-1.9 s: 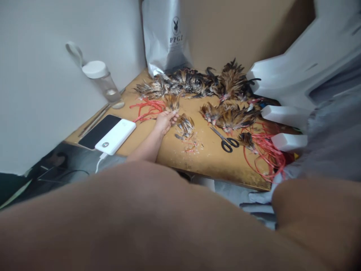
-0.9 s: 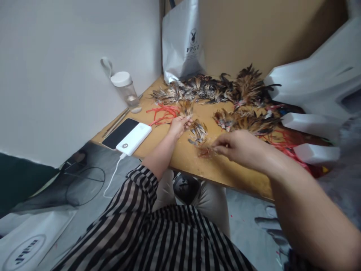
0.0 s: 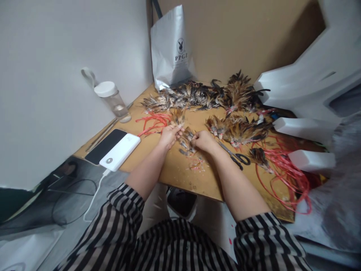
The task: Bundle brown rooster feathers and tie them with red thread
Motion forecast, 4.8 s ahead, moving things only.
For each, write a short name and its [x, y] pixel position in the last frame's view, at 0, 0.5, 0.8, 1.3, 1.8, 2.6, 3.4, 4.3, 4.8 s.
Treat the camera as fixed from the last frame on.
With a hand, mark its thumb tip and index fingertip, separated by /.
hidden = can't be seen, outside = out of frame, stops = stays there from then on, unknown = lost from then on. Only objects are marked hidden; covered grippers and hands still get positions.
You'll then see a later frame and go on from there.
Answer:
bunch of brown rooster feathers: [178, 118] [181, 118] [181, 119] [185, 120] [186, 121] [187, 122] [188, 124] stops
left hand: [182, 125]/[183, 129] [186, 127]/[187, 130] [186, 129]/[187, 130] [188, 131]/[190, 132] [188, 132]/[189, 133] [189, 133]/[191, 133] [193, 135]/[193, 138] stops
right hand: [192, 142]/[193, 144] [194, 137]/[196, 137] [195, 134]/[196, 137] [195, 132]/[198, 133] [195, 130]/[197, 132] [195, 128]/[198, 133] [192, 128]/[195, 133] [194, 128]/[197, 134] [192, 129]/[194, 132]

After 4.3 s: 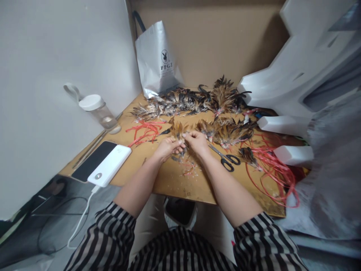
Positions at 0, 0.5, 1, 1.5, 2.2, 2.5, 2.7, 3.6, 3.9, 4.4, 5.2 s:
left hand: [184, 141]/[184, 146] [184, 142]/[184, 145] [183, 146]/[186, 151] [186, 147]/[187, 148] [184, 143]/[184, 147] [184, 142]/[184, 145] [181, 140]/[182, 142] [178, 139]/[181, 138] [179, 141]/[182, 139] [184, 141]/[183, 144] [182, 141]/[183, 145]
right hand: [183, 134]/[187, 140] [181, 136]/[184, 138] [179, 142]/[185, 146] [181, 141]/[185, 144] [182, 137]/[187, 141] [182, 138]/[183, 140] [184, 139]/[184, 140] [185, 136]/[188, 139] [183, 138]/[183, 140] [184, 135]/[189, 140] [181, 137]/[184, 140]

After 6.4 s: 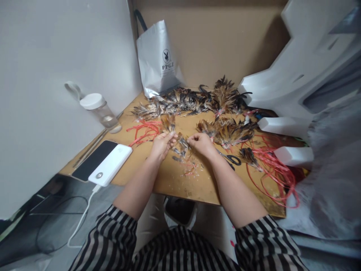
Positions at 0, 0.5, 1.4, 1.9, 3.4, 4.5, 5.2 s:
bunch of brown rooster feathers: [168, 124] [165, 123] [170, 126] [171, 124] [178, 127] [173, 125] [176, 128]
left hand: [175, 133]/[175, 135] [171, 131]/[171, 133] [177, 135]/[177, 135] [178, 135]/[178, 135] [181, 138]/[182, 141] stops
right hand: [188, 141]/[188, 143] [174, 148]/[171, 144] [194, 128]/[196, 127] [179, 136]/[179, 138] [183, 136]/[184, 137] [193, 153]/[192, 154] [183, 134]/[186, 138]

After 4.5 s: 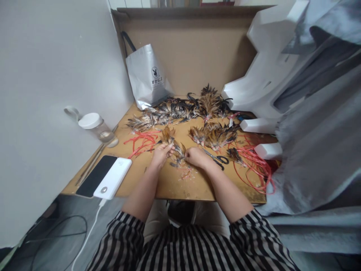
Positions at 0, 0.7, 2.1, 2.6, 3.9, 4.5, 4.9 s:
bunch of brown rooster feathers: [168, 136] [170, 138] [169, 138] [174, 139] [169, 138] [170, 138] [177, 141]
left hand: [174, 145]/[174, 148] [175, 147]/[176, 148] [174, 146]/[174, 149] [177, 149]/[178, 152] [174, 147]/[176, 146] [175, 148]/[178, 147] [178, 151]/[180, 154]
right hand: [187, 159]/[187, 160] [177, 144]/[180, 146] [178, 146]/[179, 147] [181, 146]/[181, 146] [174, 151]/[174, 145] [175, 150]/[177, 150] [175, 147]/[180, 154]

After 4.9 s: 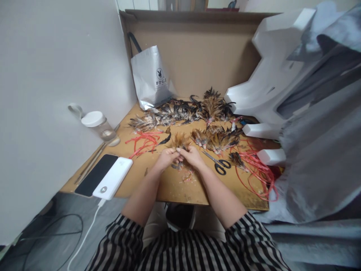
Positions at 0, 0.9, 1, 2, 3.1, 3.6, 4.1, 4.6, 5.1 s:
bunch of brown rooster feathers: [180, 142] [178, 141] [179, 141] [167, 136] [171, 138] [175, 140] [173, 140] [174, 140] [177, 142]
left hand: [180, 152]/[182, 156] [179, 151]/[181, 155] [180, 151]/[181, 155] [172, 145]/[173, 146] [176, 148]/[177, 148] [178, 150]/[180, 152] [176, 149]/[177, 149] [178, 149]/[180, 150] [181, 151]/[182, 154]
right hand: [178, 149]/[182, 156] [180, 147]/[181, 150] [180, 147]/[181, 150] [187, 155]/[186, 157] [183, 148]/[184, 147] stops

